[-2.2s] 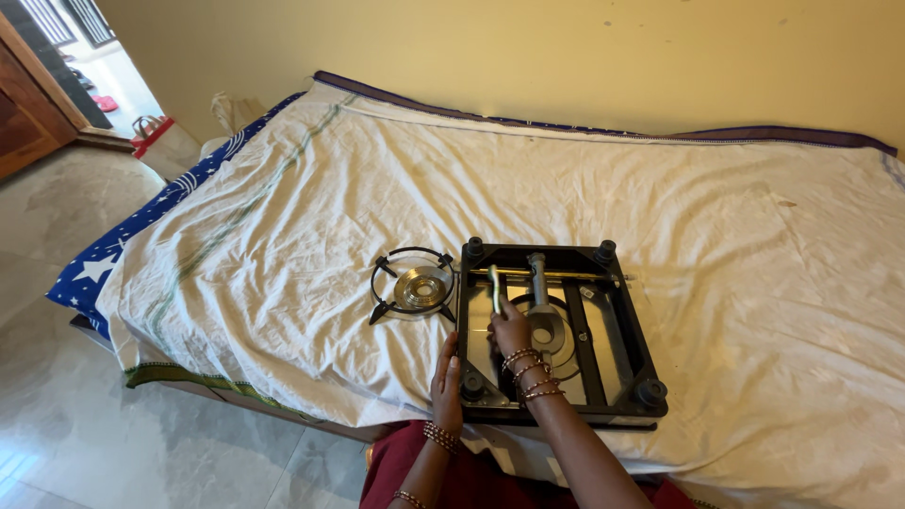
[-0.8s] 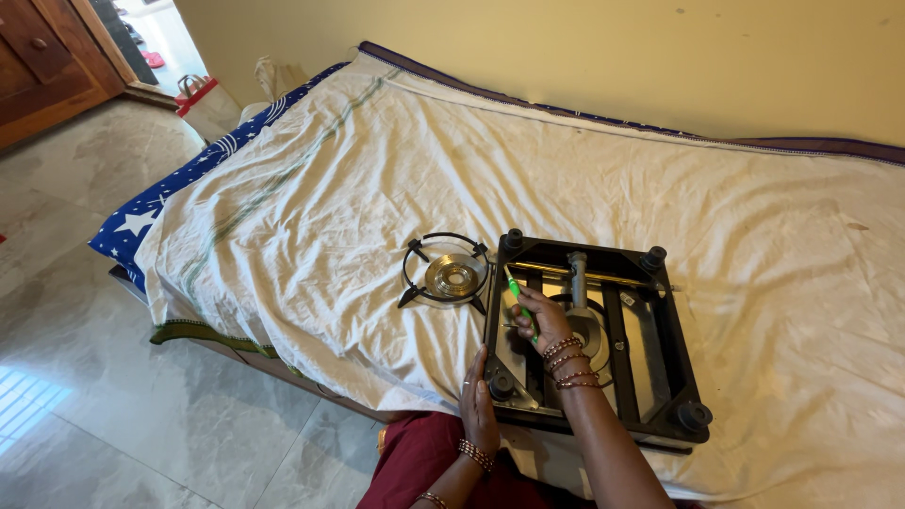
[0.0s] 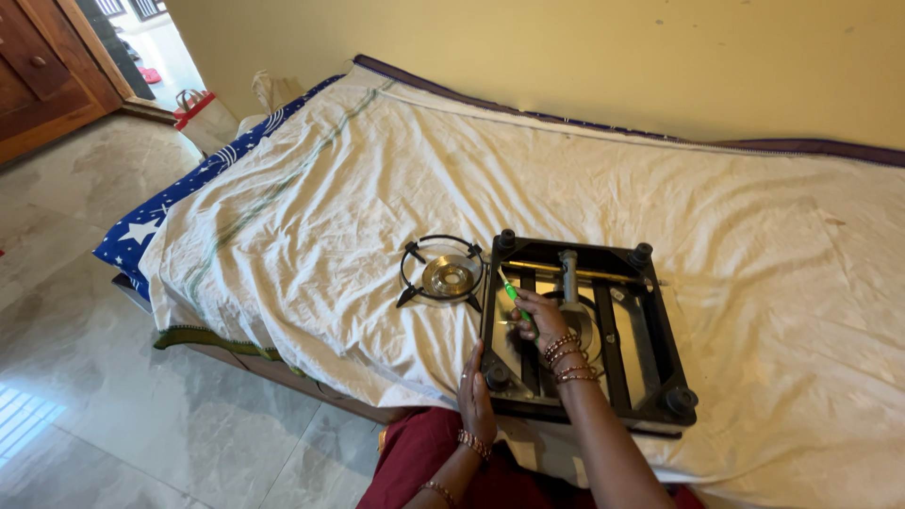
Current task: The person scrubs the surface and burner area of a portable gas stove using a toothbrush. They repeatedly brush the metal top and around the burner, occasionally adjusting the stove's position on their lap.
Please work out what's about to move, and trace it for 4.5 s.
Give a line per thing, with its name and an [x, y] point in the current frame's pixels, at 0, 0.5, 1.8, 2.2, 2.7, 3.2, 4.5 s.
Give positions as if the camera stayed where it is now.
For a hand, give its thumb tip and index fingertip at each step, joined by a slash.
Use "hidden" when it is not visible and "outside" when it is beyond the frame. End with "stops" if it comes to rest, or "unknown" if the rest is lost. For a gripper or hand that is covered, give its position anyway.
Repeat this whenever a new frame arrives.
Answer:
green and white toothbrush: [516, 300] [538, 362] [644, 426] [574, 424] [650, 432] [597, 432] [597, 324]
left hand: [476, 373]/[476, 344] [478, 375]/[479, 345] [509, 390]/[477, 352] [529, 403]/[478, 352] [532, 405]/[478, 354] [533, 414]/[483, 365] [505, 351]/[485, 313]
right hand: [518, 302]/[512, 291] [550, 369]/[533, 356] [680, 456]/[646, 429] [608, 459]/[584, 425] [692, 471]/[660, 438] [637, 469]/[609, 438] [610, 360]/[604, 330]

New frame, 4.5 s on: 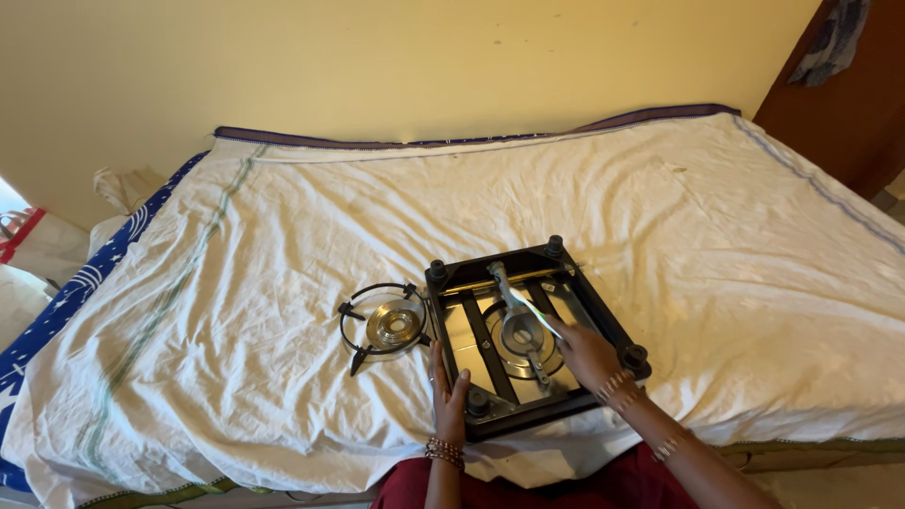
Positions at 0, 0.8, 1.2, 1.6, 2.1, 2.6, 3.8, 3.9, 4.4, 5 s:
green and white toothbrush: [539, 315] [534, 299] [556, 294] [545, 323] [577, 295] [563, 303] [552, 290] [550, 290] [544, 285] [551, 290]
right hand: [561, 343]/[546, 319] [549, 323]/[542, 306] [564, 314]/[560, 295] [546, 325]/[539, 309] [571, 310]/[574, 295] [564, 305]/[559, 298] [556, 290]/[554, 288] [555, 290]/[553, 288] [545, 290]/[539, 289] [552, 285]/[545, 285]

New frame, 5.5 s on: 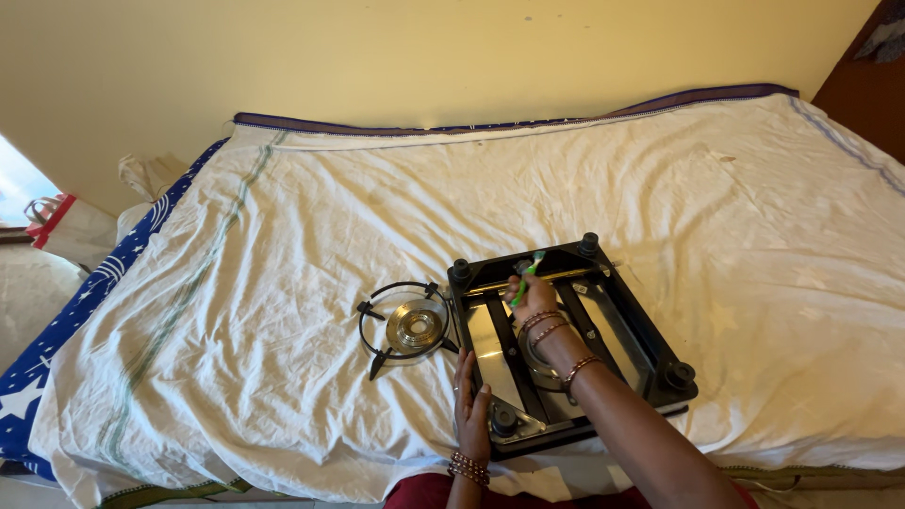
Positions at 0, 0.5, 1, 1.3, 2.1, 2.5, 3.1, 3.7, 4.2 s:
green and white toothbrush: [525, 281] [512, 287] [482, 310] [480, 340] [533, 425] [555, 453] [682, 420] [646, 413] [556, 358]
left hand: [486, 388]/[471, 352] [485, 388]/[471, 354] [486, 388]/[472, 354] [475, 384]/[469, 354] [463, 393]/[465, 363] [491, 433]/[467, 397] [506, 450]/[466, 421] [651, 467]/[657, 448] [551, 387]/[548, 375]
right hand: [527, 272]/[523, 273] [509, 281]/[506, 281] [478, 310]/[479, 314] [479, 343]/[479, 352] [551, 442]/[539, 436] [588, 494]/[573, 443] [713, 469]/[698, 421] [689, 475]/[676, 424] [637, 348]/[640, 325]

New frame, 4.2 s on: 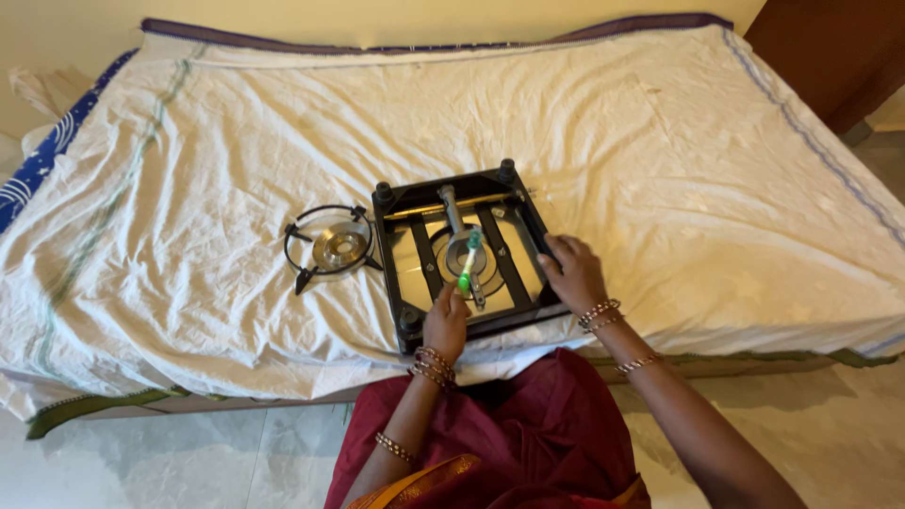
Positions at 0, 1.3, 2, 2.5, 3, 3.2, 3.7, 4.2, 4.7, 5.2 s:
green and white toothbrush: [468, 269] [496, 262] [478, 209] [483, 225] [479, 286] [492, 274] [488, 266] [485, 259] [483, 292] [479, 213]
left hand: [462, 293]/[462, 283] [488, 281]/[483, 273] [481, 224]/[464, 218] [502, 258]/[487, 246] [499, 314]/[489, 316] [483, 283]/[478, 286] [480, 234]/[462, 206] [497, 289]/[478, 271] [484, 306]/[474, 309] [485, 230]/[465, 224]
right hand: [537, 258]/[542, 238] [542, 258]/[542, 257] stops

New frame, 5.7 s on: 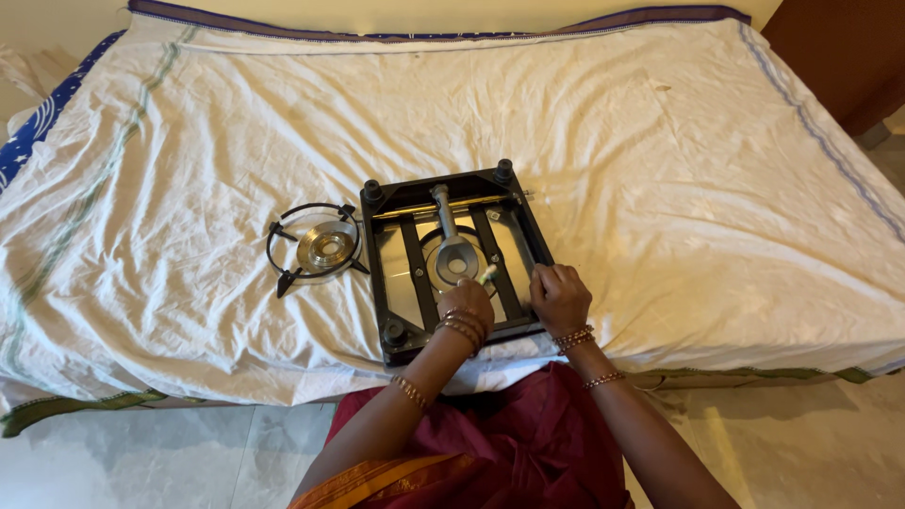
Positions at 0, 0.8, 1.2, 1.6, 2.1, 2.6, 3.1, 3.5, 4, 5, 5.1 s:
green and white toothbrush: [482, 280] [480, 217] [481, 251] [493, 317] [511, 223] [524, 276] [473, 259] [471, 230] [466, 249] [455, 295] [446, 279]
left hand: [481, 303]/[467, 293] [476, 237]/[468, 225] [473, 266]/[474, 260] [473, 316]/[492, 301] [518, 246]/[503, 242] [516, 299]/[511, 291] [461, 276]/[468, 266] [468, 253]/[450, 239] [467, 321]/[460, 316] [436, 303]/[447, 301] [427, 285]/[441, 280]

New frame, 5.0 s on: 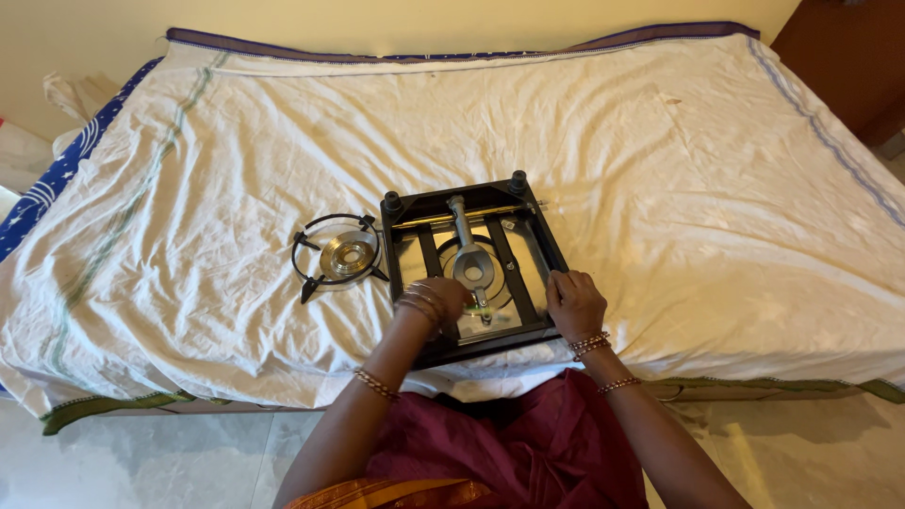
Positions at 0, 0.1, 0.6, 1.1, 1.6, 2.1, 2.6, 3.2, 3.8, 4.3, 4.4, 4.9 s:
green and white toothbrush: [468, 300] [460, 285] [466, 301] [472, 317] [465, 293] [463, 304] [463, 288] [466, 274] [465, 260] [467, 258] [466, 254] [445, 256]
left hand: [450, 307]/[460, 306] [441, 290]/[455, 286] [439, 279]/[430, 280] [462, 331]/[450, 334] [459, 309]/[456, 303] [464, 321]/[467, 314] [463, 313]/[456, 306] [456, 295]/[445, 290] [458, 278]/[449, 264] [460, 261]/[454, 249] [455, 250]/[450, 244] [431, 258]/[428, 257]

